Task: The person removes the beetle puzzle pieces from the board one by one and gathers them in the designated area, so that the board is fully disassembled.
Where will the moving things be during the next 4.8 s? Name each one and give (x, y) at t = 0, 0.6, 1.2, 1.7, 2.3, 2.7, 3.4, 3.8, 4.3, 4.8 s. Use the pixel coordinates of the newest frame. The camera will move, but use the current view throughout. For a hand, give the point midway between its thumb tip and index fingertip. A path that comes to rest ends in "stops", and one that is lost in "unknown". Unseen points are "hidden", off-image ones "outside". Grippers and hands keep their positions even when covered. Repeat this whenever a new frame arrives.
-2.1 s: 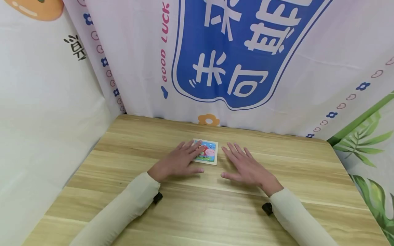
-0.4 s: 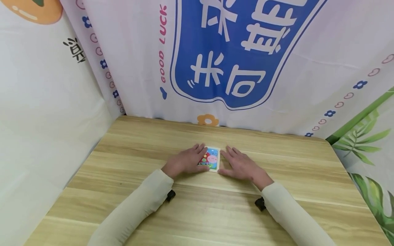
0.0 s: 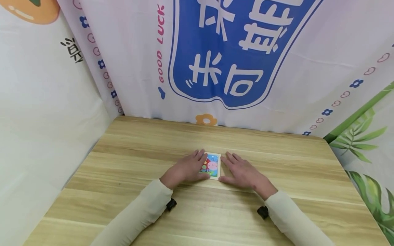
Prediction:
blue corner puzzle piece: (215, 159) (215, 159) (215, 159) (215, 159) (215, 159) (215, 159) (213, 162) (213, 161) (221, 158) (248, 157)
right hand: (214, 167) (216, 170) (213, 164) (212, 166) (212, 164) (213, 161) (211, 160) (212, 159) (219, 155) (245, 153)

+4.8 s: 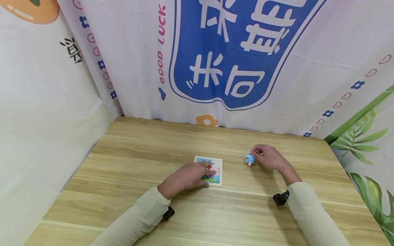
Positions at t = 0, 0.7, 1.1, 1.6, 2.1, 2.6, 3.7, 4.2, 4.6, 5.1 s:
blue corner puzzle piece: (250, 159) (272, 163) stops
blue puzzle piece with red edge: (208, 162) (208, 162) (208, 162) (208, 162) (208, 162) (208, 162) (208, 162) (208, 163) (208, 162) (229, 157)
right hand: (246, 155) (268, 160) (269, 159) (256, 158) (220, 163) (208, 165) (207, 162) (207, 161) (205, 159) (228, 155)

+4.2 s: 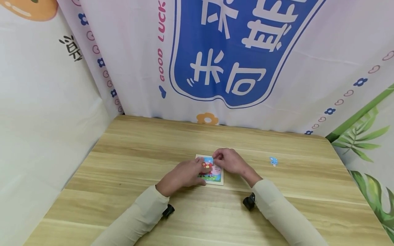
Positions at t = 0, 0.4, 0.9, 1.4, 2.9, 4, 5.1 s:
blue puzzle piece with red edge: (209, 161) (209, 161) (230, 156) (253, 158) stops
right hand: (208, 160) (206, 158) (229, 153) (251, 155) (219, 161) (200, 164) (200, 165)

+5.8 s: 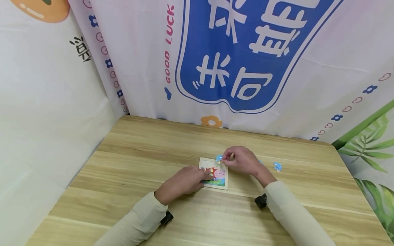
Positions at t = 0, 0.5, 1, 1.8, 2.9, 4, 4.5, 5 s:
blue corner puzzle piece with yellow tab: (220, 159) (239, 160) (240, 161) hidden hidden (241, 161) stops
pink puzzle piece: (220, 174) (220, 174) (220, 174) (220, 174) (230, 167) (280, 181) stops
right hand: (217, 162) (236, 163) (237, 165) (218, 172) (228, 165) (277, 176) (274, 176) (248, 171)

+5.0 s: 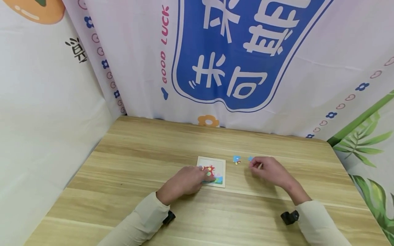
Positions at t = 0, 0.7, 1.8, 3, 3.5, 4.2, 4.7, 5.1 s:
red spotted puzzle piece: (210, 171) (210, 171) (211, 170) (242, 169) (256, 172) stops
right hand: (244, 169) (210, 171) (207, 167) (239, 167) (253, 169) (251, 169) (239, 169) (213, 170)

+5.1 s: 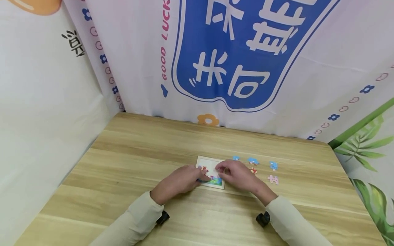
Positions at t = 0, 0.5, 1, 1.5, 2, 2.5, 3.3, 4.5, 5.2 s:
blue and red spotted puzzle piece: (203, 169) (203, 169) (202, 169) (203, 169) (208, 162) (236, 172) hidden hidden (240, 172)
green and blue corner puzzle piece: (217, 182) (217, 182) (217, 182) (217, 182) (217, 182) (217, 182) (217, 182) (225, 182) (276, 199)
right hand: (212, 171) (201, 169) (201, 168) (200, 167) (207, 160) (234, 168) (218, 175) (222, 176) (270, 190)

